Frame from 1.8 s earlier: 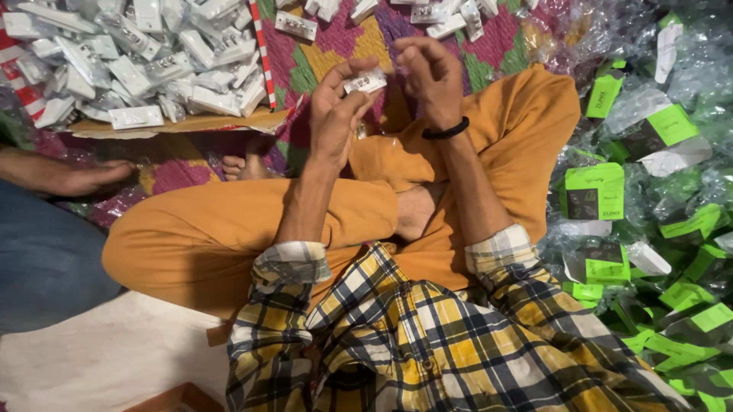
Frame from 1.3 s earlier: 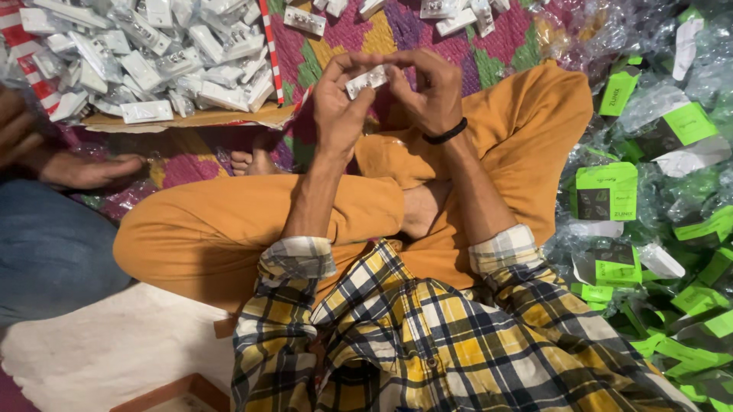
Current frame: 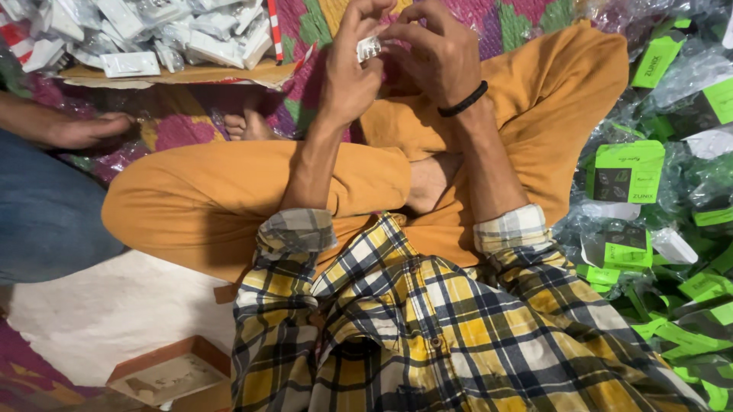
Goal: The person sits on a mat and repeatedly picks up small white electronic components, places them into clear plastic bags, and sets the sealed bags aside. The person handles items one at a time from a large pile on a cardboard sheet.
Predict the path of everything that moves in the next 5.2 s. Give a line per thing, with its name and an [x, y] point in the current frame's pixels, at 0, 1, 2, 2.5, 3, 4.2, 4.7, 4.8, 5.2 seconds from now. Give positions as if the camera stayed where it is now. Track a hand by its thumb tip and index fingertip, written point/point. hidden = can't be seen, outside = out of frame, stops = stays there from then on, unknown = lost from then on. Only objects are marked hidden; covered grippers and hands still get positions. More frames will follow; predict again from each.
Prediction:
small white component in clear wrapper: [368, 48] [364, 28] [378, 26] [379, 36] [378, 26] hidden hidden hidden hidden
left hand: [373, 62]/[383, 6] [356, 16]/[352, 2] [387, 24]/[373, 6] [387, 31]/[371, 6] [383, 34]/[383, 5] [361, 21]/outside [234, 31]/[211, 10] [230, 26]/[213, 12] [210, 3]/outside
right hand: [388, 44]/[392, 26] [395, 40]/[392, 23] [407, 11]/[402, 17] [414, 13]/[407, 21] [424, 3]/outside outside unknown

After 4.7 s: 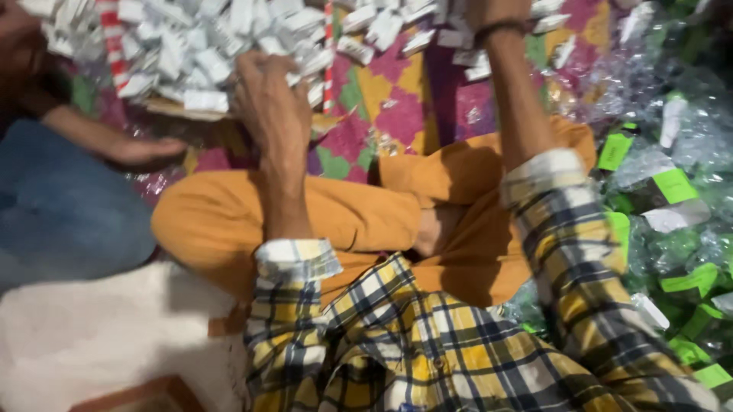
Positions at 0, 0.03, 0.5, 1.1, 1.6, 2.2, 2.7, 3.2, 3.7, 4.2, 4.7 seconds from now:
small white component in clear wrapper: hidden hidden hidden [328, 42] [372, 78] [410, 119] [410, 130] [411, 130] [422, 126] [435, 131] [431, 116]
left hand: [305, 83]/[293, 66] [303, 79]/[293, 67] [293, 61]/[283, 55] [333, 56]/[315, 35] [359, 80]/[376, 54] [411, 97]/[419, 80] [418, 106]/[415, 92] [414, 106]/[398, 104] [421, 109]/[414, 94] [435, 113]/[431, 110] [439, 121]/[433, 114]

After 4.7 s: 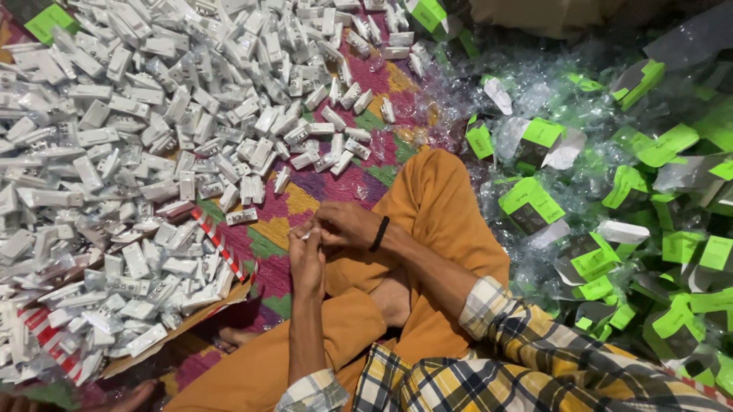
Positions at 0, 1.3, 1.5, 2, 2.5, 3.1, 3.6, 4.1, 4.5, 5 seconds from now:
small white component in clear wrapper: [307, 233] [313, 234] [302, 236] [315, 247] [314, 239] [302, 249] [304, 240] [276, 249] [290, 243] [300, 244]
left hand: [317, 230]/[310, 228] [315, 232]/[310, 212] [298, 226]/[300, 212] [298, 227]/[310, 218] [316, 238]/[307, 215] [297, 234]/[295, 222] [298, 233]/[299, 225] [281, 237]/[278, 230] [295, 232]/[291, 229] [309, 236]/[295, 228]
right hand: [321, 234]/[320, 221] [347, 177]/[352, 174] [348, 174]/[351, 168] [313, 233]/[311, 222] [311, 216]/[313, 219] [303, 232]/[299, 223] [313, 233]/[309, 223] [310, 260]/[302, 238] [308, 242]/[307, 238] [319, 213]/[319, 216]

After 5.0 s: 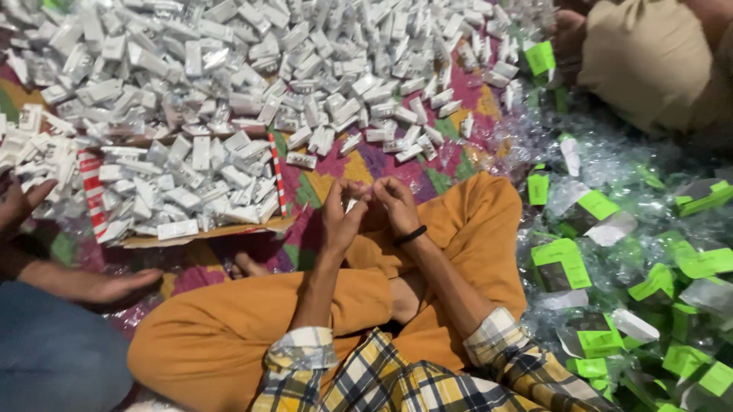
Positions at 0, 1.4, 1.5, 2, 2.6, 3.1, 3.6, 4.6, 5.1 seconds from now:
small white component in clear wrapper: hidden hidden hidden [254, 195] [279, 195] [323, 210] [338, 202] [338, 213] [339, 209]
left hand: [367, 200]/[358, 188] [349, 196]/[347, 182] [341, 193]/[342, 184] [255, 207]/[240, 194] [253, 187]/[255, 181] [311, 189]/[309, 170] [330, 181]/[339, 179] [334, 184]/[336, 180] [321, 184]/[324, 191]
right hand: [378, 186]/[377, 189] [432, 155]/[449, 126] [425, 158]/[437, 131] [400, 167]/[400, 163] [390, 175]/[383, 164] [373, 189]/[371, 184] [368, 193]/[374, 191] [348, 215]/[344, 209] [343, 222]/[338, 218]

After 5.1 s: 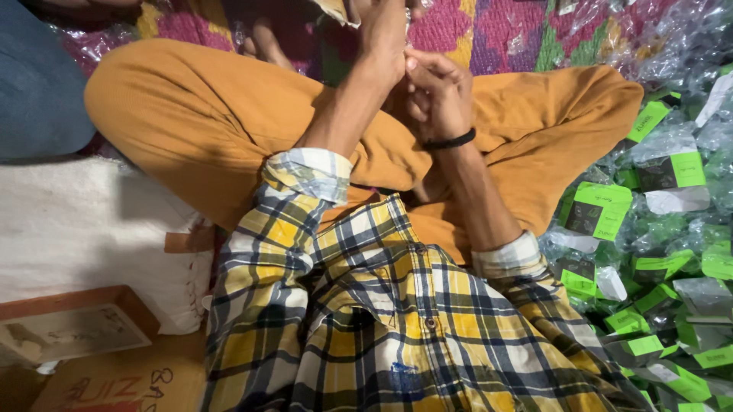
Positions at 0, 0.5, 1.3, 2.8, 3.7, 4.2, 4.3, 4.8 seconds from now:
small white component in clear wrapper: [419, 34] [425, 28] [450, 15] [475, 26] [456, 55] [480, 58] [485, 63] [490, 66]
left hand: outside outside outside/[458, 3] [469, 9]/[467, 27] [466, 31]/[476, 27] [483, 28]/[482, 27] [485, 33]/[486, 32] [488, 39]/[490, 42]
right hand: [417, 55]/[412, 46] [453, 39]/[452, 33] [489, 34]/[488, 24] [494, 29]/[502, 24] [496, 35]/[499, 33] [513, 29]/[521, 28] [517, 29]/[521, 32] [519, 32]/[522, 30]

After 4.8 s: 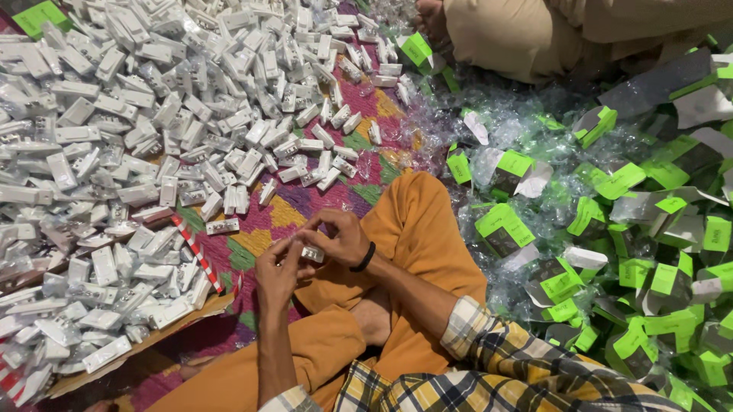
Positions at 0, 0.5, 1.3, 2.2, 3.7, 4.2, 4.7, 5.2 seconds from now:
small white component in clear wrapper: [312, 253] [302, 262] [299, 252] [292, 252] [282, 255] hidden hidden hidden
left hand: [298, 243]/[303, 238] [293, 259]/[298, 235] [290, 258]/[288, 235] [286, 257]/[279, 238] [274, 258]/[267, 245] [270, 255]/[267, 247] [168, 308]/[133, 297] [182, 305]/[127, 308]
right hand: [302, 234]/[304, 230] [301, 239]/[303, 232] [312, 217]/[315, 218] [315, 211]/[318, 213] [290, 247]/[292, 240] [344, 192]/[324, 174] [317, 208]/[312, 207] [319, 203]/[312, 199]

